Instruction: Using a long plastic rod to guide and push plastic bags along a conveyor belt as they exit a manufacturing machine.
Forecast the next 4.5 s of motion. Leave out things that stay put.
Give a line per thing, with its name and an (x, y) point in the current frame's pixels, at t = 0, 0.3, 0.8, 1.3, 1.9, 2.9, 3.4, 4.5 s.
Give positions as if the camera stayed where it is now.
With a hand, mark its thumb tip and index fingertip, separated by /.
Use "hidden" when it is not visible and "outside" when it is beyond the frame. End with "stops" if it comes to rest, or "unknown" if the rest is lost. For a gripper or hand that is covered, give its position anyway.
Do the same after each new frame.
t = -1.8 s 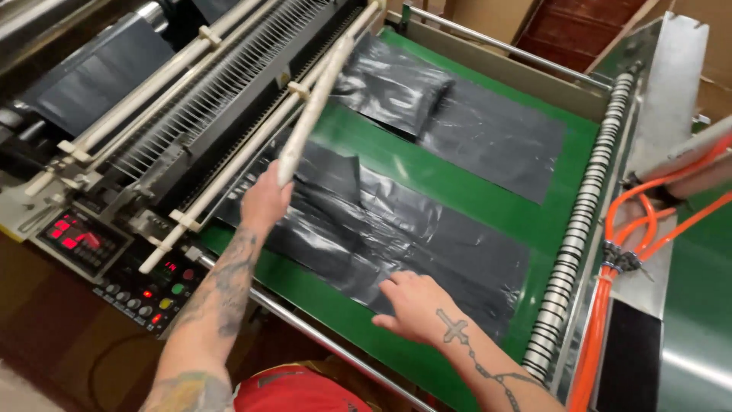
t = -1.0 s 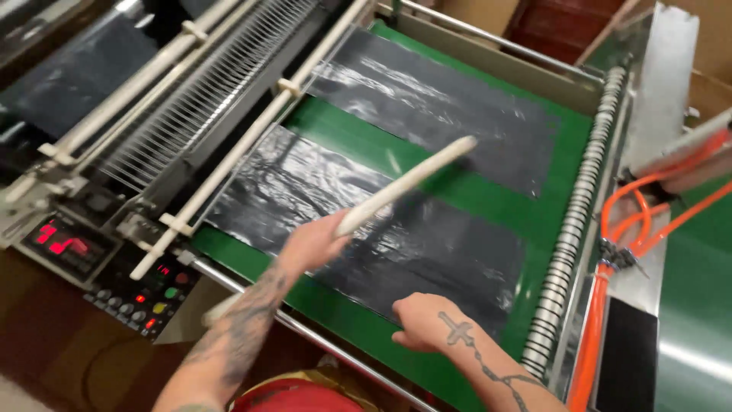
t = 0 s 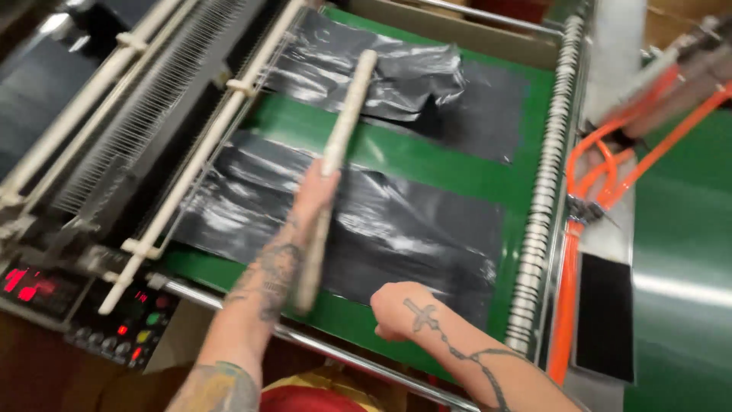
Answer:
long white plastic rod: (333, 166) (440, 196) (262, 255) (206, 208) (435, 202) (213, 233) (376, 175) (189, 222)
left hand: (337, 172)/(330, 166) (446, 199)/(447, 193) (260, 280)/(249, 254) (219, 232)/(192, 214) (439, 209)/(434, 194) (223, 262)/(201, 243) (382, 181)/(377, 169) (199, 250)/(175, 227)
right hand: (378, 329)/(396, 326) (384, 346)/(399, 349) (368, 334)/(381, 318) (370, 332)/(371, 304) (382, 339)/(385, 333) (369, 344)/(379, 325) (382, 348)/(389, 351) (380, 349)/(388, 338)

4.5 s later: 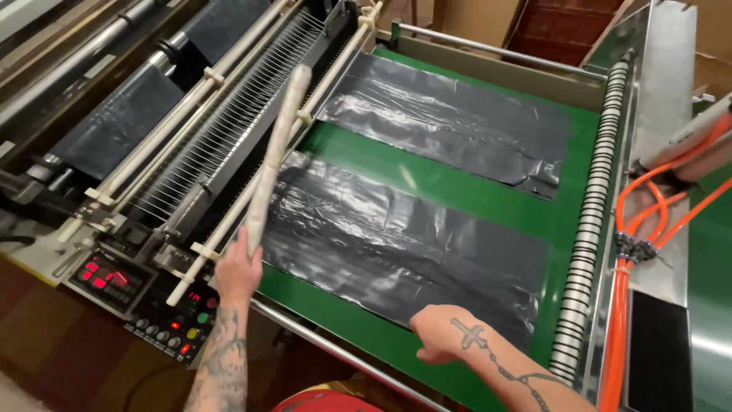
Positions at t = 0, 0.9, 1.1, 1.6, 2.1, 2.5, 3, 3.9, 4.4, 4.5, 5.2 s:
long white plastic rod: (256, 223) (455, 201) (365, 193) (256, 235) (345, 177) (494, 233) (301, 243) (412, 193) (419, 226) (371, 231) (261, 237)
left hand: (261, 249)/(244, 226) (456, 194)/(461, 200) (370, 197)/(366, 183) (262, 260)/(242, 237) (352, 184)/(339, 167) (504, 231)/(492, 220) (300, 264)/(293, 236) (418, 200)/(414, 185) (421, 232)/(425, 218) (375, 238)/(379, 219) (270, 257)/(250, 238)
right hand: (424, 353)/(431, 344) (419, 362)/(429, 356) (424, 351)/(436, 352) (420, 342)/(429, 338) (414, 358)/(422, 346) (421, 370)/(424, 364) (412, 355)/(424, 344) (412, 350)/(414, 346) (419, 365)/(425, 362) (415, 363)/(426, 350) (414, 350)/(416, 327)

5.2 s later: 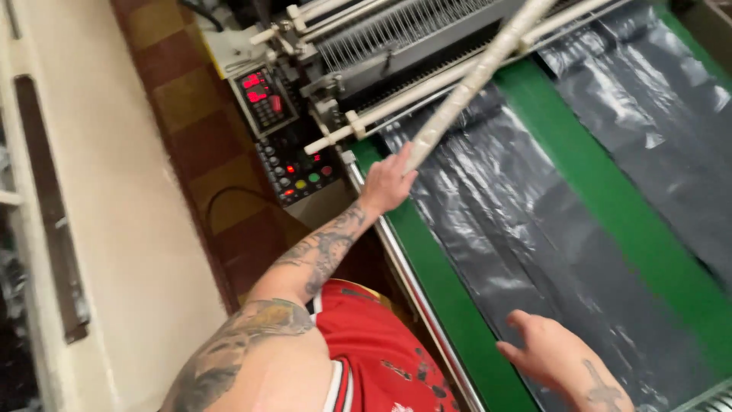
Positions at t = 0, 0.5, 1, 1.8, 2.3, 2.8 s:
long white plastic rod: (421, 149) (592, 249) (478, 181) (433, 162) (630, 293) (442, 186)
left hand: (417, 171)/(410, 142) (598, 262)/(602, 238) (485, 190)/(490, 168) (430, 178)/(434, 150) (647, 303)/(636, 281) (429, 204)/(440, 175)
right hand: (502, 347)/(513, 328) (491, 345)/(514, 337) (500, 340)/(517, 332) (485, 335)/(500, 317) (477, 355)/(494, 350) (504, 354)/(522, 355)

